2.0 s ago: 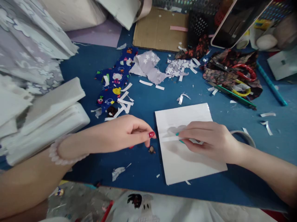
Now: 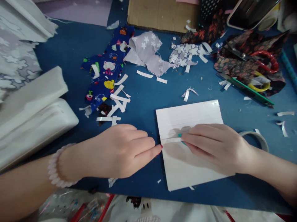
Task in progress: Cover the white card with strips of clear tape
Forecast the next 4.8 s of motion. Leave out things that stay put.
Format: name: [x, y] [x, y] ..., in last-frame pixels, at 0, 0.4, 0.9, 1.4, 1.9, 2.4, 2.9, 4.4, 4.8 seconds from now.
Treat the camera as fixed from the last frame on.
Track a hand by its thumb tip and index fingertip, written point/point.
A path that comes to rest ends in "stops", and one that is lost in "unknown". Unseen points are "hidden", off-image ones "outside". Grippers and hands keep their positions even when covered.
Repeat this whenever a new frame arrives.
white square card: [194, 144] [194, 144] [194, 144] [194, 144] [194, 144] [194, 144] [194, 144] [203, 141] [208, 142]
thin roll of tape: [252, 147] [252, 147] [252, 147] [252, 147] [252, 147] [252, 147] [252, 147] hidden [264, 142]
left hand: [155, 148]/[149, 152] [155, 150]/[154, 151] [155, 151]/[154, 152] [155, 150]/[156, 151] [155, 149]/[159, 147] [155, 149]/[159, 145] [155, 149]/[159, 146] [160, 158]/[171, 142] [157, 148]/[172, 139]
right hand: [190, 140]/[185, 144] [189, 141]/[184, 143] [190, 142]/[184, 144] [190, 142]/[184, 144] [189, 141]/[183, 143] [191, 143]/[179, 142] [193, 145]/[185, 146] [222, 135]/[209, 129] [233, 125]/[227, 120]

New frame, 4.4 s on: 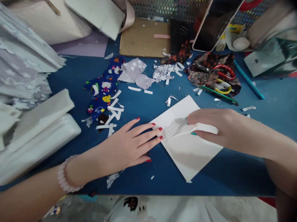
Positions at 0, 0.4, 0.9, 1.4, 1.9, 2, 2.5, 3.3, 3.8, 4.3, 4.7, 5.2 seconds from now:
white square card: [187, 137] [190, 137] [188, 145] [186, 144] [185, 143] [185, 141] [185, 139] [185, 138] stops
left hand: [152, 156]/[160, 141] [148, 148]/[160, 138] [155, 144]/[158, 142] [168, 145]/[169, 139] [166, 145]/[168, 139] [166, 144]/[168, 139] [167, 144]/[168, 140] [166, 144]/[169, 140] [166, 143]/[169, 140] stops
right hand: [196, 128]/[187, 126] [206, 120]/[203, 117] [207, 128]/[205, 130] [208, 129]/[210, 134] [203, 128]/[212, 129] [204, 127]/[212, 131] [202, 122]/[209, 127] [200, 122]/[208, 126] stops

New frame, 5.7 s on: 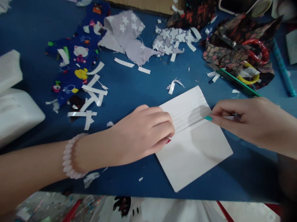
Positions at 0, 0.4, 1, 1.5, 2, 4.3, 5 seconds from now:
left hand: [169, 134]/[167, 139] [167, 135]/[165, 139] [163, 140]/[170, 141] [164, 142]/[181, 130] stops

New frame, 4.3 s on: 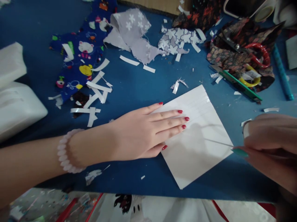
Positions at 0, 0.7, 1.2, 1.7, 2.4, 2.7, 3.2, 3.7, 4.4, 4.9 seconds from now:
left hand: [168, 142]/[183, 130] [168, 142]/[183, 130] [166, 142]/[182, 141] [162, 141]/[183, 141] [160, 141]/[183, 141] [161, 141]/[183, 141] [168, 142]/[185, 136] [167, 141]/[185, 135] [165, 141]/[184, 135] [179, 138]/[195, 129]

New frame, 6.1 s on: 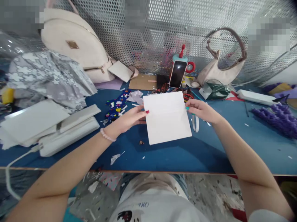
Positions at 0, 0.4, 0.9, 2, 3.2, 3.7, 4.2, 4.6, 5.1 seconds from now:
white square card: [167, 117] [163, 118] [162, 112] [148, 120] [149, 122] stops
thin roll of tape: [195, 123] [194, 126] [195, 131] [182, 137] stops
green craft knife: hidden hidden hidden [183, 105] [170, 123] [168, 123] [169, 122] [170, 121] [187, 106]
left hand: [151, 112]/[153, 109] [148, 116]/[154, 112] [142, 112]/[147, 114] [138, 104]/[142, 101] [155, 132]/[162, 132] stops
right hand: [186, 110]/[186, 111] [181, 116]/[186, 115] [183, 125]/[187, 122] [186, 108]/[184, 107] [169, 125]/[174, 122] [167, 125]/[173, 121] [167, 122]/[173, 119] [169, 122]/[175, 119] [187, 106]/[185, 106]

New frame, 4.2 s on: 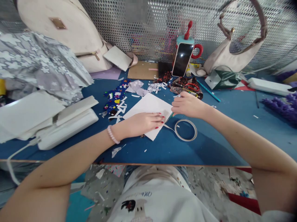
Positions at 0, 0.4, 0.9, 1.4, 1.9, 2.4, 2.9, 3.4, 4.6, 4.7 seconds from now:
white square card: [150, 115] [150, 115] [149, 115] [149, 116] [149, 116] [149, 117] [150, 116] [154, 101] [178, 125] [179, 124]
thin roll of tape: [186, 130] [186, 130] [186, 130] [186, 130] [189, 132] [190, 133] [193, 131] [193, 123] [211, 120] [211, 119]
green craft knife: [172, 115] [173, 114] [192, 97] [196, 101] [196, 101] [196, 101] [196, 101] [196, 101] hidden hidden
left hand: [157, 126]/[163, 128] [156, 125]/[162, 128] [157, 127]/[163, 126] [156, 133]/[164, 125] [153, 143]/[164, 124] [154, 144]/[165, 125] [156, 141]/[161, 130] [152, 112]/[154, 106] [182, 101]/[181, 105] [181, 113]/[182, 112]
right hand: [170, 114]/[176, 112] [172, 114]/[178, 112] [191, 97]/[189, 97] [174, 120]/[177, 119] [171, 128]/[172, 129] [174, 128]/[176, 131] [181, 122]/[184, 125] [186, 112]/[188, 113] [199, 110]/[198, 106] [198, 109]/[198, 107]

